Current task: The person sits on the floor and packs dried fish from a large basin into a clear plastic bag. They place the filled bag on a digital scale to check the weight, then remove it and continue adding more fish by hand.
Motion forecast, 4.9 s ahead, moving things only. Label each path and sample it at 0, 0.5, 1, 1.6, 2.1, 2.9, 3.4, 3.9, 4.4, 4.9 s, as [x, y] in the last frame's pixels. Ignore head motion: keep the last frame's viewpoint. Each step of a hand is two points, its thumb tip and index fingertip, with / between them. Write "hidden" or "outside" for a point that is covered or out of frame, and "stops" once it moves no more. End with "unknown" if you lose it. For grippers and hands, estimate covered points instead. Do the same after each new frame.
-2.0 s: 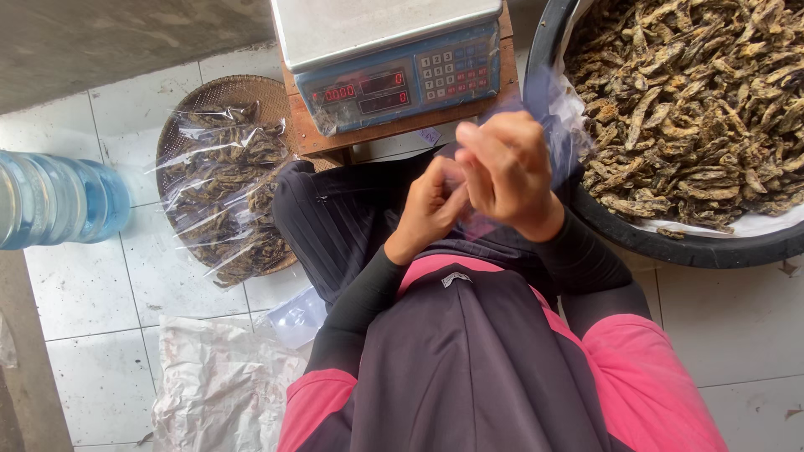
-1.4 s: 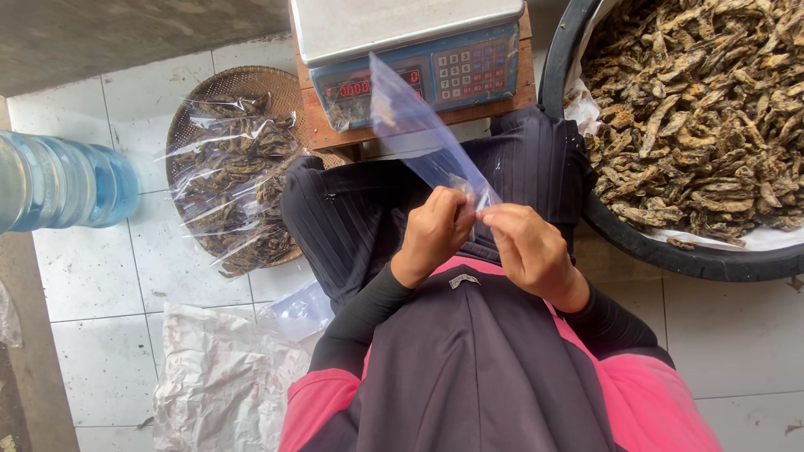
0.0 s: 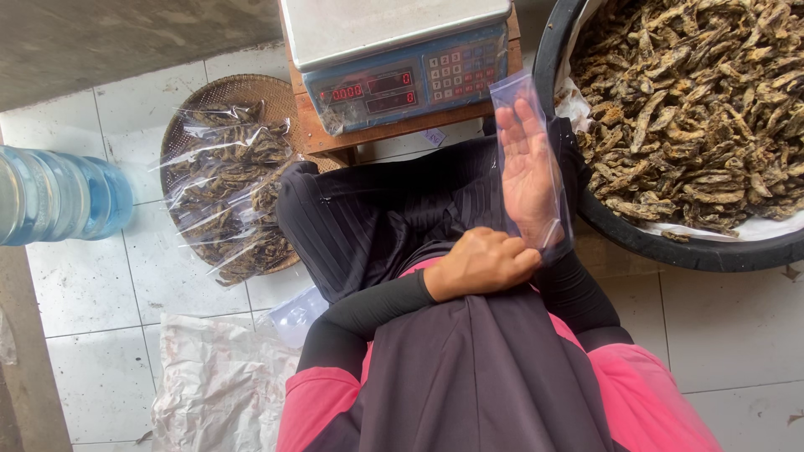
clear plastic bag: [531, 166] [453, 185] [442, 191] [419, 170] [369, 157] [406, 155] [452, 179] [473, 205] [478, 213] [428, 188]
long dried fish: hidden hidden hidden hidden hidden [535, 191] [471, 181] [436, 215] [434, 225] [413, 206]
left hand: [539, 268]/[526, 261] [393, 187]/[390, 117] [386, 162]/[378, 128] [366, 143]/[372, 139] [292, 155]/[315, 124] [326, 144]/[348, 116] [362, 175]/[355, 118] [401, 171]/[427, 162] [398, 169]/[427, 171] [352, 158]/[382, 150]
right hand: [543, 133]/[520, 102] [419, 191]/[403, 160] [408, 194]/[391, 170] [429, 189]/[417, 163] [633, 125]/[645, 120] [589, 188]/[591, 184] [516, 198]/[515, 186] [488, 247]/[467, 234] [493, 264]/[458, 242] [803, 55]/[801, 49]

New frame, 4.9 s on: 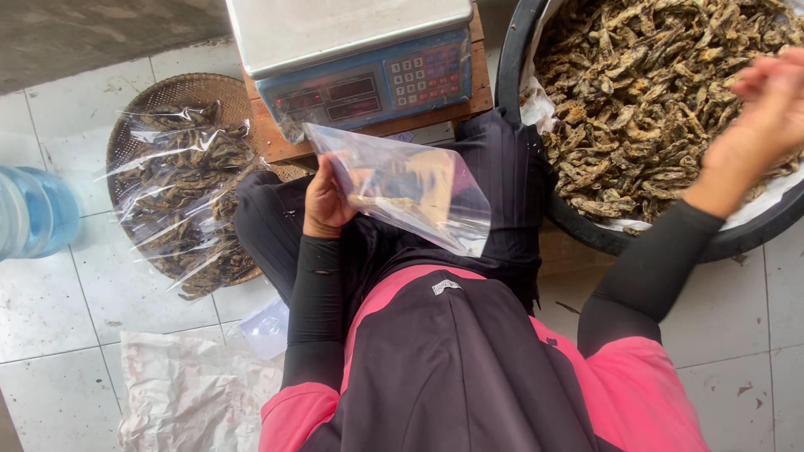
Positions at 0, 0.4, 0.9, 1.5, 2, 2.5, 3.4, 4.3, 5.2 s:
clear plastic bag: [402, 188] [360, 151] [375, 125] [431, 137] [423, 162] [394, 150] [415, 131] [438, 138] [418, 155]
long dried fish: [387, 207] [378, 188] [366, 163] [407, 166] [398, 188] [380, 177] [395, 163] [405, 173] [397, 184]
short dried fish: hidden hidden [596, 93] [497, 142] [402, 178] [381, 163] [399, 150] [416, 162] hidden
thick dried fish: hidden hidden hidden hidden hidden hidden [647, 77] [473, 143] [400, 166]
left hand: [322, 160]/[353, 150] [276, 135]/[310, 114] [289, 126]/[318, 114] [340, 129]/[373, 122] [334, 137]/[364, 134] [307, 133]/[335, 124] [324, 125]/[353, 116] [341, 133]/[374, 126] [342, 142]/[359, 135]
right hand: [747, 58]/[746, 52] [595, 93]/[616, 73] [608, 99]/[609, 98] [535, 146]/[536, 137] [461, 208]/[435, 175] [653, 37]/[662, 20] [628, 86]/[638, 79] [525, 147]/[511, 135] [604, 160]/[570, 143]

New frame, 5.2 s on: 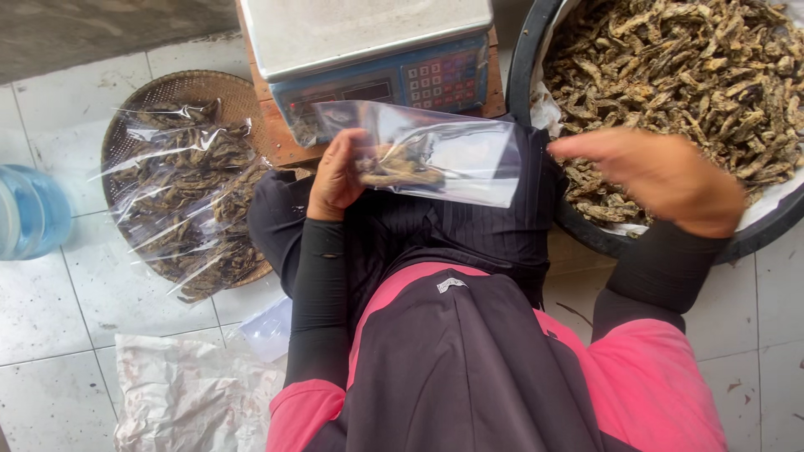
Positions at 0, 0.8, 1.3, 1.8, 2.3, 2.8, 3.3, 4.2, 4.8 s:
clear plastic bag: [421, 153] [418, 141] [416, 140] [446, 142] [434, 152] [449, 159] [452, 154] [438, 132] [449, 135]
pair of small dried fish: hidden hidden [613, 97] [543, 146] [463, 146] [415, 172] [429, 168] hidden hidden
left hand: [346, 138]/[362, 132] [341, 145]/[358, 121] [345, 147]/[356, 122] [377, 148]/[386, 125] [373, 154]/[379, 139] [388, 177]/[392, 133] [392, 173]/[397, 137] [383, 162]/[393, 136] [391, 157]/[400, 136]
right hand: [605, 162]/[574, 145] [570, 113]/[561, 105] [606, 99]/[612, 88] [566, 149]/[571, 132] [482, 163]/[485, 135] [438, 177]/[428, 155] [452, 188]/[437, 148] [661, 71]/[661, 53] [575, 104]/[586, 80]

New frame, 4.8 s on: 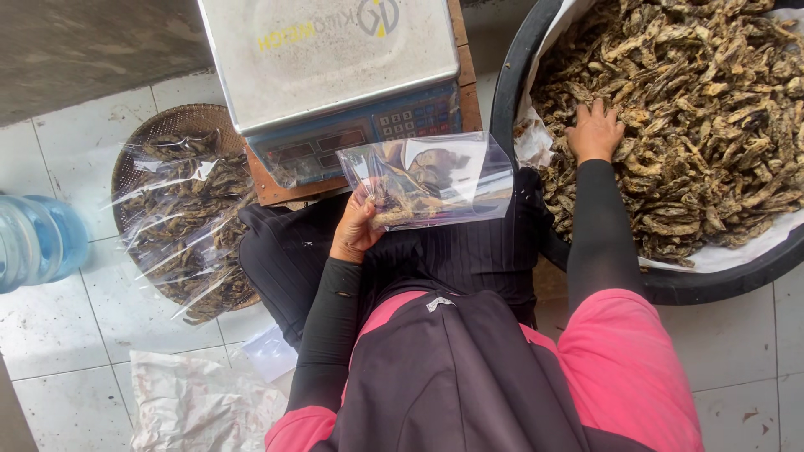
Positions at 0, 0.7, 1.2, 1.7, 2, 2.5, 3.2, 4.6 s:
clear plastic bag: [430, 180] [443, 182] [438, 175] [455, 191] [445, 200] [444, 206] [453, 208] [448, 190]
slender dried fish: hidden hidden hidden [535, 194] [434, 219] [425, 218] [430, 218] hidden
left hand: [371, 205]/[382, 180] [387, 203]/[397, 177] [385, 204]/[392, 177] [403, 215]/[408, 187] [397, 215]/[405, 190] [391, 214]/[399, 193] [394, 208]/[407, 189] [393, 206]/[403, 183]
right hand: [569, 130]/[579, 106] [589, 125]/[586, 97] [613, 118]/[605, 115] [576, 203]/[579, 194] [479, 223]/[472, 204] [501, 252]/[480, 234] [575, 114]/[578, 89] [615, 142]/[617, 140]

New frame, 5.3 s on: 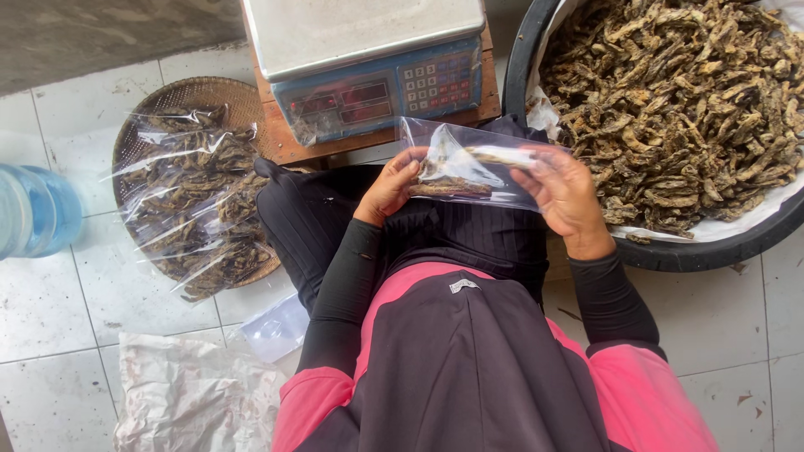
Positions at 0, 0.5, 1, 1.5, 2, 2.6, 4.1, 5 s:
clear plastic bag: [480, 164] [478, 172] [477, 178] [462, 168] [465, 159] [472, 141] [472, 171] [436, 148]
slender dried fish: [500, 158] [460, 183] [454, 188] hidden hidden hidden hidden hidden
curved pale dried fish: hidden hidden hidden hidden [668, 16] [644, 67] [457, 161] [408, 150]
left hand: [418, 164]/[431, 151] [416, 171]/[432, 152] [422, 189]/[429, 166] [401, 173]/[417, 151] [403, 162]/[416, 144] [422, 159]/[426, 133] [420, 187]/[425, 151] [369, 158]/[395, 145]
right hand: [535, 167]/[528, 152] [489, 182]/[482, 172] [487, 192]/[480, 184] [701, 51]/[695, 41] [672, 15]/outside [670, 91]/[675, 85] [497, 196]/[485, 171] [724, 104]/[717, 90]

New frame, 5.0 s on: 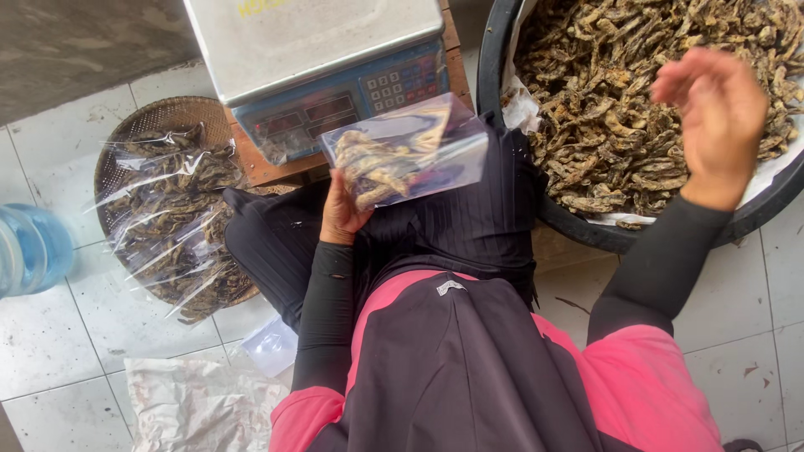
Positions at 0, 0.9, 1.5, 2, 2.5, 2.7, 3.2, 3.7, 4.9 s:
clear plastic bag: [406, 152] [409, 148] [438, 167] [435, 183] [410, 165] [408, 163] [413, 172] [420, 154] [439, 172]
thin dried fish: hidden [617, 88] [456, 173] [412, 199] hidden hidden hidden hidden hidden
pair of thin dried fish: hidden hidden hidden hidden hidden hidden hidden [615, 27] [491, 175]
left hand: [337, 170]/[364, 153] [341, 162]/[367, 149] [368, 175]/[383, 151] [366, 186]/[382, 162] [342, 173]/[368, 157] [340, 172]/[368, 154] [342, 174]/[366, 157] [352, 165]/[374, 148] [370, 187]/[377, 156]
right hand: [688, 85]/[679, 73] [608, 90]/[615, 86] [496, 183]/[494, 166] [445, 202]/[428, 188] [672, 63]/[660, 47] [621, 32]/[634, 16] [581, 35]/[589, 3] [623, 43]/[632, 28] [521, 190]/[520, 171]

